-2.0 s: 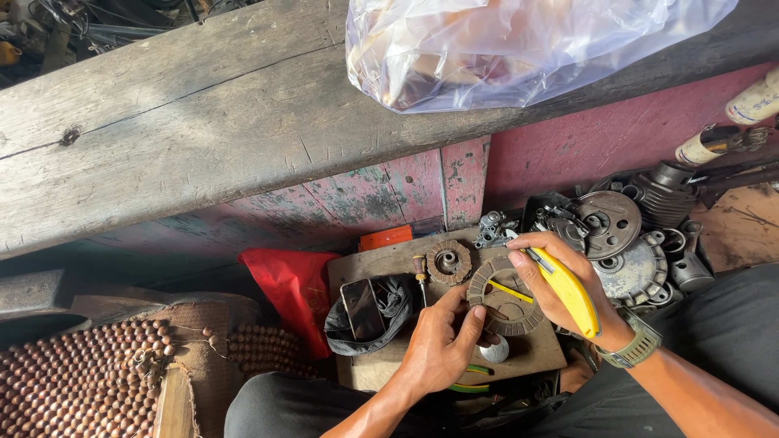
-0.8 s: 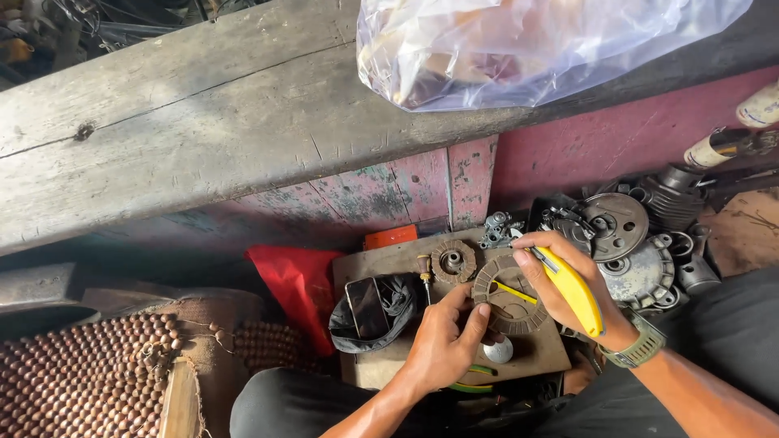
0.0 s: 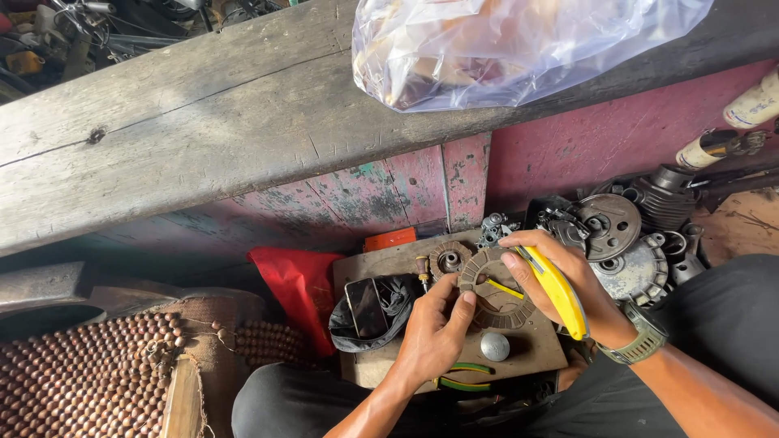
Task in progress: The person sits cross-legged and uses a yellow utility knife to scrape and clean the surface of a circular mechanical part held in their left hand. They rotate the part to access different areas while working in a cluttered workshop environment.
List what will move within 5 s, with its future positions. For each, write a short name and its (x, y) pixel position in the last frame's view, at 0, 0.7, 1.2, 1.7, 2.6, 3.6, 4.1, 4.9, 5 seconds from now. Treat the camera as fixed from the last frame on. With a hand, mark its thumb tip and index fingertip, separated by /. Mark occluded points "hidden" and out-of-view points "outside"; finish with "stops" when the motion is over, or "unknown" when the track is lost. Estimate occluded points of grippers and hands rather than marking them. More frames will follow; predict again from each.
yellow utility knife: (555, 288) (547, 291) (547, 283) (551, 288) (552, 290) (564, 299) (544, 316) (536, 323) (533, 326)
left hand: (471, 293)/(482, 283) (466, 290)/(486, 282) (469, 271)/(482, 276) (466, 267)/(488, 273) (460, 267)/(492, 274) (448, 268)/(507, 250) (446, 268)/(499, 246) (449, 276)/(490, 248) (449, 276)/(490, 248)
right hand: (509, 262)/(502, 246) (508, 265)/(505, 241) (508, 258)/(509, 234) (510, 261)/(512, 237) (512, 263)/(515, 240) (529, 280)/(534, 250) (499, 291)/(510, 275) (493, 286)/(495, 280) (492, 287)/(495, 281)

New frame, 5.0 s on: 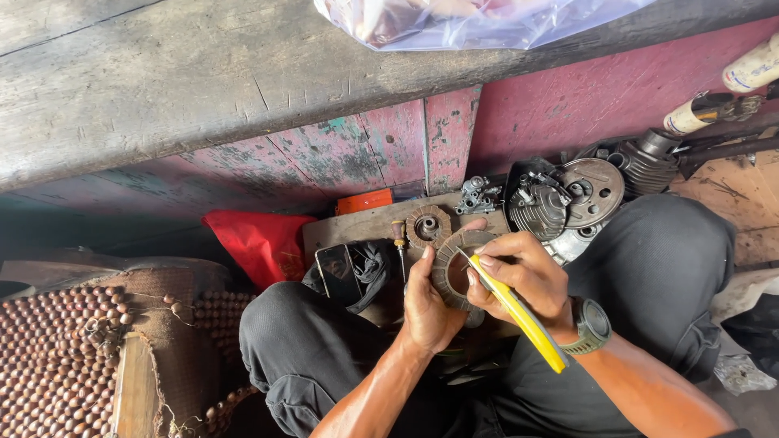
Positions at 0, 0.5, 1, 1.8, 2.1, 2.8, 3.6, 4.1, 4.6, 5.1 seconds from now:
yellow utility knife: (517, 310) (509, 311) (505, 309) (505, 304) (502, 295) (504, 301) stops
left hand: (428, 251)/(473, 220) (429, 255)/(473, 231) (427, 254)/(468, 230) (428, 249)/(467, 222) (427, 250)/(468, 223) (425, 248)/(466, 222) (425, 244)/(467, 232) (424, 236)/(467, 234) (423, 238)/(464, 229) (420, 240)/(459, 228)
right hand: (475, 267)/(479, 261) (468, 270)/(473, 266) (465, 269)/(471, 265) (464, 264)/(470, 259) stops

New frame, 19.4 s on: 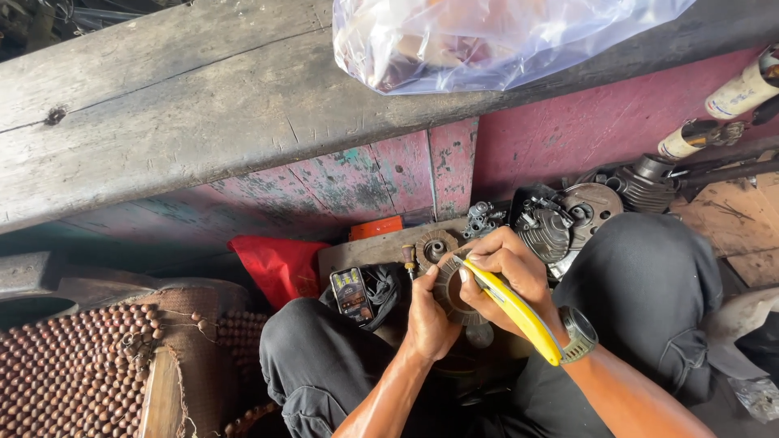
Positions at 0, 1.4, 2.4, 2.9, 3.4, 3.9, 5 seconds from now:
yellow utility knife: (515, 307) (546, 291) (543, 262) (552, 259) (553, 273) (542, 295) (529, 299)
ring-shaped clutch friction plate: (465, 287) (468, 283) (475, 285) (482, 285) (479, 272) (470, 274) (466, 279)
left hand: (434, 258)/(470, 253) (429, 264)/(463, 252) (467, 262)/(462, 257) (462, 258)/(462, 253) (456, 259)/(473, 260) (451, 263)/(471, 270) (451, 265)/(467, 277)
right hand: (464, 269)/(477, 273) (490, 259)/(497, 253) (482, 252)/(486, 227) (490, 248)/(494, 225) (519, 231)/(513, 208) (481, 269)/(485, 257) (471, 264)/(478, 255)

